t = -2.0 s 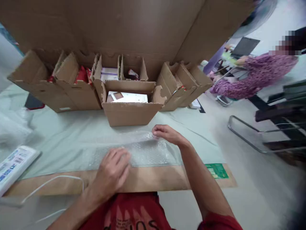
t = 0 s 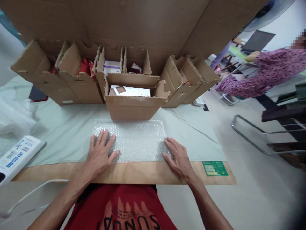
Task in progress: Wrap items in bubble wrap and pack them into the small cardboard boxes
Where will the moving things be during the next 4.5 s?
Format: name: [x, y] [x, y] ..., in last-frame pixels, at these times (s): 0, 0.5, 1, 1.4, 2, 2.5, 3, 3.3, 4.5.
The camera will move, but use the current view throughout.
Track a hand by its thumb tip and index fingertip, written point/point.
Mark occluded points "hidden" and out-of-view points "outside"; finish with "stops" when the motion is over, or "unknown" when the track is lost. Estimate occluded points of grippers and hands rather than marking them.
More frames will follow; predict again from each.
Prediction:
bubble wrap sheet: [130, 141] [130, 141] [133, 142] [133, 139] [132, 148] [129, 158] [109, 142] [108, 140] [110, 151]
left hand: [115, 148]/[114, 136] [114, 159]/[117, 146] [99, 144]/[97, 149] [99, 138]/[96, 135] [95, 136]/[93, 137] [118, 153]/[122, 144] [119, 175]/[110, 151] [117, 169]/[121, 159] [107, 174]/[109, 169]
right hand: [164, 152]/[163, 140] [162, 156]/[156, 155] [168, 150]/[167, 139] [165, 140]/[169, 133] [160, 152]/[159, 148] [150, 173]/[147, 158] [131, 139]/[123, 140] [118, 139]/[120, 130] [122, 164]/[117, 156]

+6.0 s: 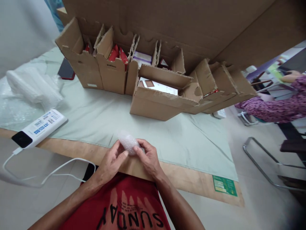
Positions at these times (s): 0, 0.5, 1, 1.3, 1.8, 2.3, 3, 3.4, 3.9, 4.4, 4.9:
bubble wrap sheet: [129, 142] [145, 160] [190, 126] [195, 93] [183, 95] [183, 97] [189, 97] [199, 114] [194, 111] [196, 121] [216, 149]
small cardboard box with white carton: [163, 96] [163, 96] [163, 96] [163, 96] [163, 96] [163, 96] [165, 100] [167, 106] [162, 104] [165, 109] [201, 131]
left hand: [127, 150]/[128, 140] [135, 161]/[145, 154] [154, 122]/[161, 103] [151, 103]/[157, 83] [151, 103]/[158, 81] [151, 103]/[160, 82] [151, 97]/[143, 80] [144, 113]/[133, 87] [140, 117]/[133, 90] [138, 123]/[127, 94] [171, 117]/[174, 97]
right hand: [135, 146]/[132, 142] [142, 172]/[138, 145] [200, 129]/[199, 122] [203, 88]/[204, 91] [189, 91]/[187, 93] [186, 93]/[184, 96] [182, 108]/[185, 95] [190, 124]/[201, 104] [189, 131]/[199, 110] [188, 139]/[201, 117] [198, 161]/[222, 153]

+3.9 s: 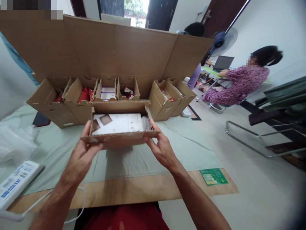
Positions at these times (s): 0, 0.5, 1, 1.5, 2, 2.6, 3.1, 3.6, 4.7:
bubble wrap sheet: [146, 124] [148, 131] [177, 148] [165, 141] [159, 122] hidden hidden hidden hidden
small cardboard box with white carton: [120, 126] [120, 129] [159, 136] [159, 126] [156, 114] [146, 98] stops
small cardboard box with dark red pouch: [128, 90] [128, 90] [128, 90] [128, 90] [128, 90] [128, 90] [128, 90] [127, 100] [157, 147]
left hand: [106, 141]/[97, 121] [104, 147]/[92, 126] [138, 132]/[137, 115] [147, 133]/[142, 125] [150, 124]/[147, 117] [147, 146]/[145, 139] [125, 162]/[128, 158] [124, 164]/[128, 159] [126, 169]/[129, 159]
right hand: [148, 139]/[151, 122] [149, 147]/[152, 127] [170, 163]/[184, 149] [160, 151]/[170, 141] [157, 134]/[166, 127] [147, 128]/[145, 121] [139, 114]/[138, 103] [133, 106]/[130, 100] [169, 171]/[168, 161]

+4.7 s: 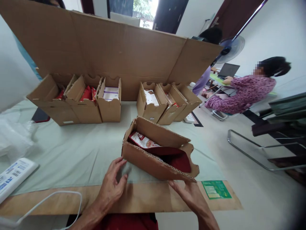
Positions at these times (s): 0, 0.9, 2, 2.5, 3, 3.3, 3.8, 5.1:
small cardboard box with dark red pouch: [158, 152] [130, 120] stops
second bubble wrap sheet: hidden hidden outside [123, 167] [138, 173] [129, 166] [123, 157] [129, 175]
left hand: [125, 173]/[127, 162] [116, 144]/[107, 131] [114, 171]/[116, 154] [102, 169]/[105, 158] [122, 162]/[122, 160] [112, 159]/[110, 158] [99, 161]/[92, 149] [101, 167]/[99, 157]
right hand: [170, 178]/[169, 167] [145, 133]/[145, 132] [12, 143]/outside [117, 147]/[125, 149] [139, 161]/[138, 153] [149, 179]/[147, 161] [143, 155]/[142, 147] [152, 157]/[153, 150]

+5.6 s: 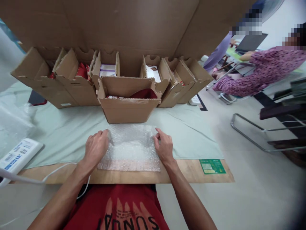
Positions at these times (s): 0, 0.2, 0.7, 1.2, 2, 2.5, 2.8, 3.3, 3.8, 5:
second bubble wrap sheet: [130, 148] [132, 148] [130, 147] [131, 148] [131, 143] [132, 139] [132, 137] [132, 138] [131, 138] [131, 144]
left hand: [104, 137]/[107, 133] [108, 142]/[107, 138] [123, 149]/[125, 138] [125, 153]/[128, 141] [121, 171]/[124, 149] [112, 157]/[114, 140] [112, 147]/[114, 145] [111, 141]/[110, 143] [109, 141]/[106, 142] [126, 164]/[130, 153]
right hand: [156, 135]/[155, 128] [156, 135]/[157, 128] [136, 144]/[136, 133] [136, 145]/[134, 136] [161, 154]/[155, 156] [156, 132]/[156, 135] [158, 133]/[153, 126] [154, 141]/[154, 131] [151, 134]/[151, 132] [143, 153]/[140, 144]

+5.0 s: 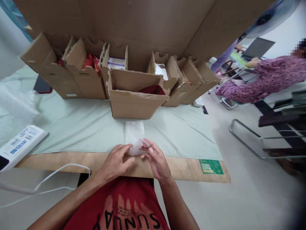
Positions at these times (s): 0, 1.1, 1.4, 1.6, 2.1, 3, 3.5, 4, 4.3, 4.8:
second bubble wrap sheet: [135, 139] [131, 138] [129, 137] [128, 137] [127, 144] [141, 142] [179, 88] [146, 96] [141, 102] [139, 103]
left hand: [129, 157]/[133, 147] [130, 154]/[131, 146] [124, 144]/[127, 141] [123, 141]/[127, 137] [126, 142]/[126, 139] [130, 149]/[141, 144] [120, 107]/[122, 86] [118, 102]/[125, 97] stops
right hand: [148, 148]/[144, 139] [138, 150]/[133, 149] [140, 144]/[137, 139] [135, 147]/[130, 143] [133, 145]/[128, 147] [145, 146]/[142, 138] [182, 88]/[181, 87] [155, 91]/[153, 96] [152, 98]/[148, 100] [150, 99]/[146, 100]

